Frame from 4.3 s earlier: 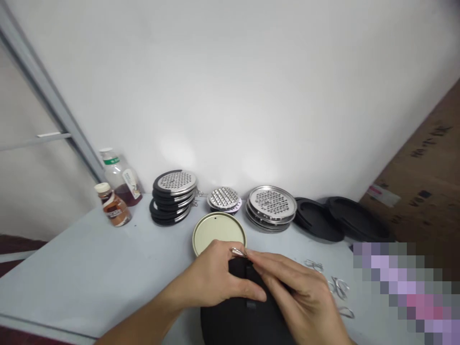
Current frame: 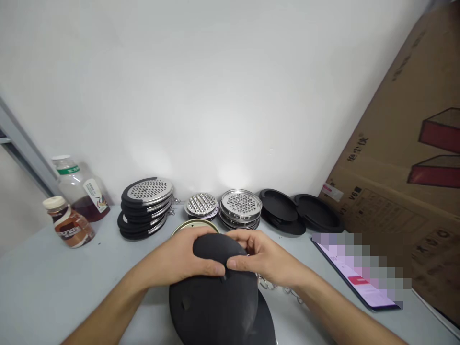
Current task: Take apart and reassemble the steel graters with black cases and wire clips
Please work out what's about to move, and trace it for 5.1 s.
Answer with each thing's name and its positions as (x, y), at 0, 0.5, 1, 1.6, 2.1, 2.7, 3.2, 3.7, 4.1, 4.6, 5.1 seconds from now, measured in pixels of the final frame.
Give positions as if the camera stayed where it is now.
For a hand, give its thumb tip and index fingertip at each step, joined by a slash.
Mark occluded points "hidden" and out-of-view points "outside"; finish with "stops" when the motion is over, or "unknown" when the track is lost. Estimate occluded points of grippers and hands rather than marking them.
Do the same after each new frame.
round black grater case: (214, 290) (209, 300) (208, 310) (206, 314) (223, 317) (258, 221) (322, 203) (320, 209) stops
wire clip: (249, 244) (230, 251) (228, 258) (224, 259) (223, 251) hidden hidden hidden hidden hidden hidden
round black grater case: (264, 324) (264, 324) (264, 324) (264, 324) (264, 324) (264, 324) (257, 317) (252, 312) (231, 290) (204, 312) (209, 325)
wire clip: (280, 342) (280, 342) (280, 342) (280, 342) (280, 342) (280, 342) (280, 342) (292, 312) (247, 243) (248, 300) (249, 295)
left hand: (226, 272)/(222, 247) (222, 273)/(224, 248) (220, 279)/(228, 251) (218, 284)/(226, 254) (227, 285)/(221, 256) (245, 231)/(262, 223) unknown
right hand: (229, 267)/(215, 246) (238, 257)/(230, 248) (242, 263)/(230, 252) (239, 265)/(222, 254) (236, 246)/(227, 240) (286, 221)/(278, 228) (346, 199)/(351, 197) (328, 203)/(340, 200) (251, 243)/(244, 234) (246, 310)/(232, 276) (242, 273)/(232, 269)

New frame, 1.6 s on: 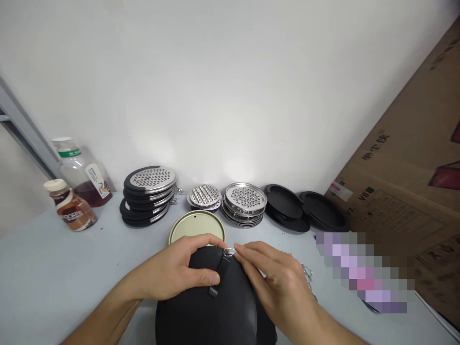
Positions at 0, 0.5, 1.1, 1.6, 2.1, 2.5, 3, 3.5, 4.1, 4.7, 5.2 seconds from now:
round black grater case: (207, 305) (225, 309) (267, 216) (330, 202) (328, 208) stops
round black grater case: (267, 328) (267, 328) (267, 328) (260, 315) (256, 308) (235, 285) (206, 304) (211, 317) (209, 292) (217, 291) (230, 290)
wire clip: (282, 337) (282, 337) (282, 337) (282, 337) (296, 310) (251, 238) (250, 294) (252, 289) (241, 252) (235, 245) (239, 241)
left hand: (222, 278)/(230, 247) (231, 279)/(226, 249) (253, 226)/(272, 219) unknown
right hand: (244, 260)/(228, 247) (242, 240)/(233, 234) (293, 218)/(284, 224) (357, 199)/(362, 197) (337, 202)/(350, 199) (257, 239)/(250, 229) (251, 306)/(236, 270) (247, 268)/(237, 263) (249, 256)/(237, 249) (247, 251)/(233, 238) (253, 243)/(238, 259)

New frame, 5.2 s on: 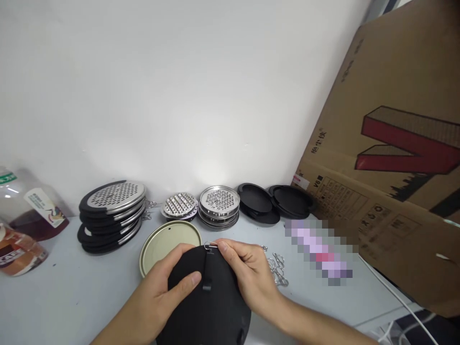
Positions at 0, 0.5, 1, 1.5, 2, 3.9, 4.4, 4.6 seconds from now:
round black grater case: (206, 299) (202, 255) (260, 197) (258, 206) stops
wire clip: (212, 246) (272, 216) hidden hidden hidden hidden hidden hidden
round black grater case: (86, 206) (86, 206) (86, 206) (86, 206) hidden (226, 312) (217, 308) (217, 308)
perforated steel grater lid: (116, 196) (116, 196) (116, 196) (116, 196) hidden (241, 245) (249, 261) (247, 260)
round metal base tray: hidden hidden hidden hidden hidden (236, 249) (227, 261) (223, 255)
left hand: (200, 271)/(205, 249) (197, 240)/(203, 225) (267, 211)/(263, 206) (238, 212)/(241, 194) unknown
right hand: (220, 247)/(209, 266) (280, 216)/(276, 218) (279, 228)/(277, 226) (273, 222)/(275, 218) (224, 230)/(226, 228) (230, 219)/(226, 230) (250, 235)/(219, 215) (244, 237)/(221, 217)

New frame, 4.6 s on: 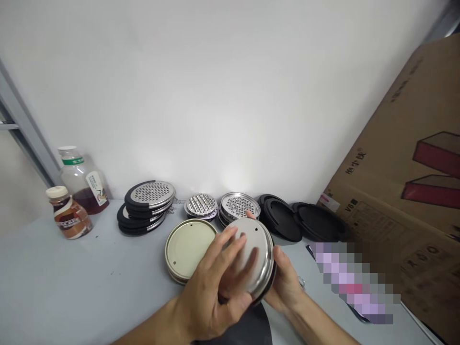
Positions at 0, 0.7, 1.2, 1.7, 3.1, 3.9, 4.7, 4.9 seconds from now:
round black grater case: (283, 219) (283, 219) (283, 219) (283, 219) (290, 221) (294, 223) stops
perforated steel grater lid: (272, 268) (257, 233) (244, 254) (242, 216) (247, 203) stops
round metal base tray: (247, 259) (190, 217) (194, 246) stops
small perforated metal disc: hidden (257, 228) (237, 252) (200, 197) (205, 201) stops
round black grater case: (131, 200) (131, 200) (131, 200) (131, 200) (114, 180) (248, 307) (279, 331) (279, 331)
perforated steel grater lid: (152, 193) (152, 193) (152, 193) (152, 193) (139, 172) (303, 223) (280, 268) (288, 274)
round metal base tray: hidden hidden hidden hidden hidden (309, 222) (246, 261) (249, 266)
left hand: (245, 291)/(244, 238) (179, 212)/(178, 199) (227, 271)/(229, 232) (189, 184)/(191, 197) (133, 175)/(145, 180) (231, 289)/(245, 264) (257, 302)/(279, 271) (259, 306)/(286, 272)
right hand: (273, 244)/(247, 222) (268, 227)/(262, 217) (257, 229)/(246, 223) (259, 211)/(259, 203) (288, 242)/(289, 234) (300, 208)/(295, 210) (295, 246)/(251, 218) (295, 229)/(250, 220)

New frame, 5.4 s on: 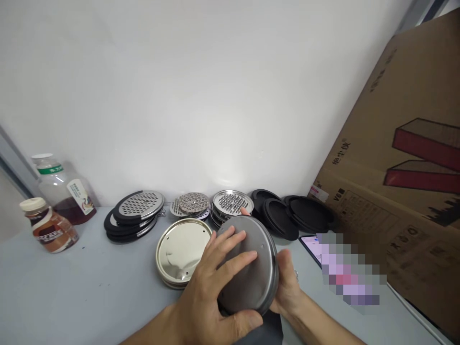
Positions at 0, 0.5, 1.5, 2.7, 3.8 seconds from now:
perforated steel grater lid: (276, 268) (243, 259) (249, 231) (233, 204) (231, 203)
round metal base tray: (244, 265) (205, 228) (186, 249) stops
small perforated metal disc: hidden (241, 256) (239, 228) (197, 200) (197, 200)
round black grater case: (118, 213) (118, 213) (118, 213) (115, 216) (115, 204)
left hand: (257, 315)/(257, 255) (182, 222)/(205, 210) (185, 225)/(185, 213) (148, 193)/(140, 187) (119, 198)/(125, 196)
right hand: (283, 250)/(237, 231) (276, 236)/(244, 222) (257, 225)/(257, 206) (238, 210)/(249, 192) (249, 219)/(248, 207)

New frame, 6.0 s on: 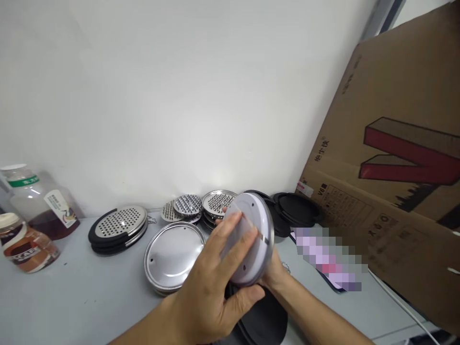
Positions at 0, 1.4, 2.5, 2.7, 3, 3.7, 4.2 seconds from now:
perforated steel grater lid: (270, 240) (234, 227) (226, 201) stops
gold-rimmed tray with perforated disc: (248, 238) (167, 214) (179, 254) (179, 254) (172, 255) (173, 255) (175, 257)
left hand: (253, 286)/(250, 229) (158, 214)/(158, 203) (181, 272)/(187, 231) (179, 266)/(189, 233) (159, 232)/(170, 214) (159, 236)/(161, 236) (155, 236)/(163, 233)

